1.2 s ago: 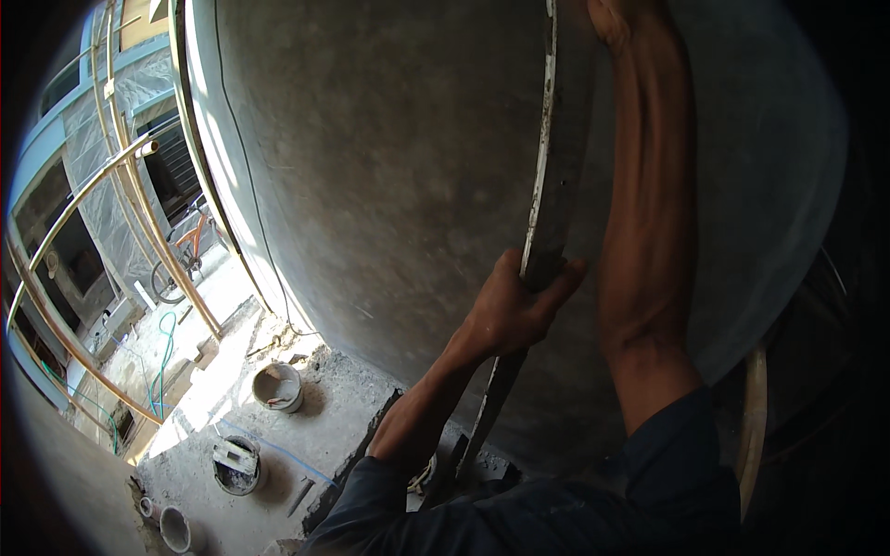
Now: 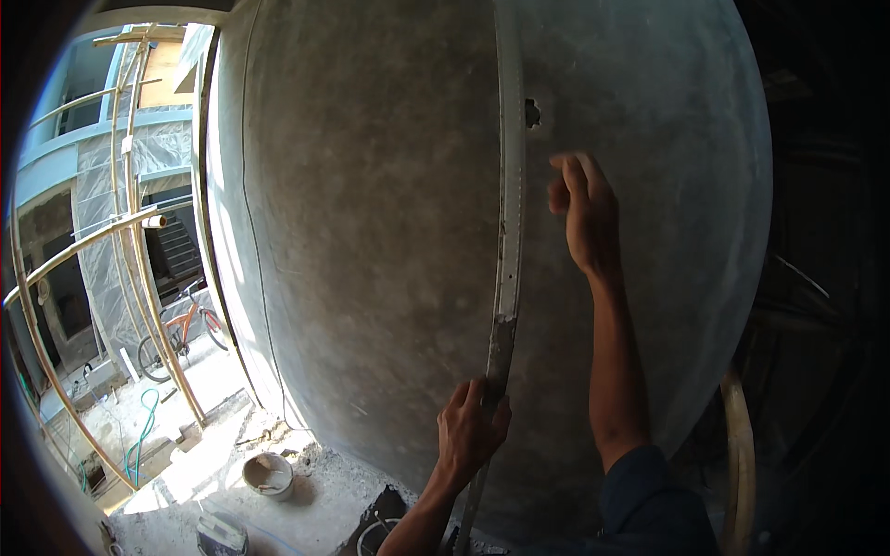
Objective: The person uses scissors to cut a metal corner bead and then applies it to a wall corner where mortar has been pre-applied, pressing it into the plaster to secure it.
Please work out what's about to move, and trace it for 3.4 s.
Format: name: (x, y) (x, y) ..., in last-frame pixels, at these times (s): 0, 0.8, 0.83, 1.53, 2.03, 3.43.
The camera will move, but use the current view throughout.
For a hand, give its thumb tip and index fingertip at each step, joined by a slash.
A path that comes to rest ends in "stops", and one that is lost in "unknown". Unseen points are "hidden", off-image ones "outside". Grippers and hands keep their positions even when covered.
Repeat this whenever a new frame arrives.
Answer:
long metal straightedge bar: (508, 278) (672, 284) (687, 281) (697, 269) (685, 347) (707, 269)
left hand: (510, 399)/(495, 388) (599, 386)/(596, 345) (597, 387)/(593, 344) (396, 549)/(390, 549) outside (413, 537)/(410, 533)
right hand: (573, 161)/(559, 177) (651, 351)/(659, 348) (666, 346)/(675, 343) (690, 295)/(697, 292) (701, 294)/(706, 297) (691, 313)/(698, 314)

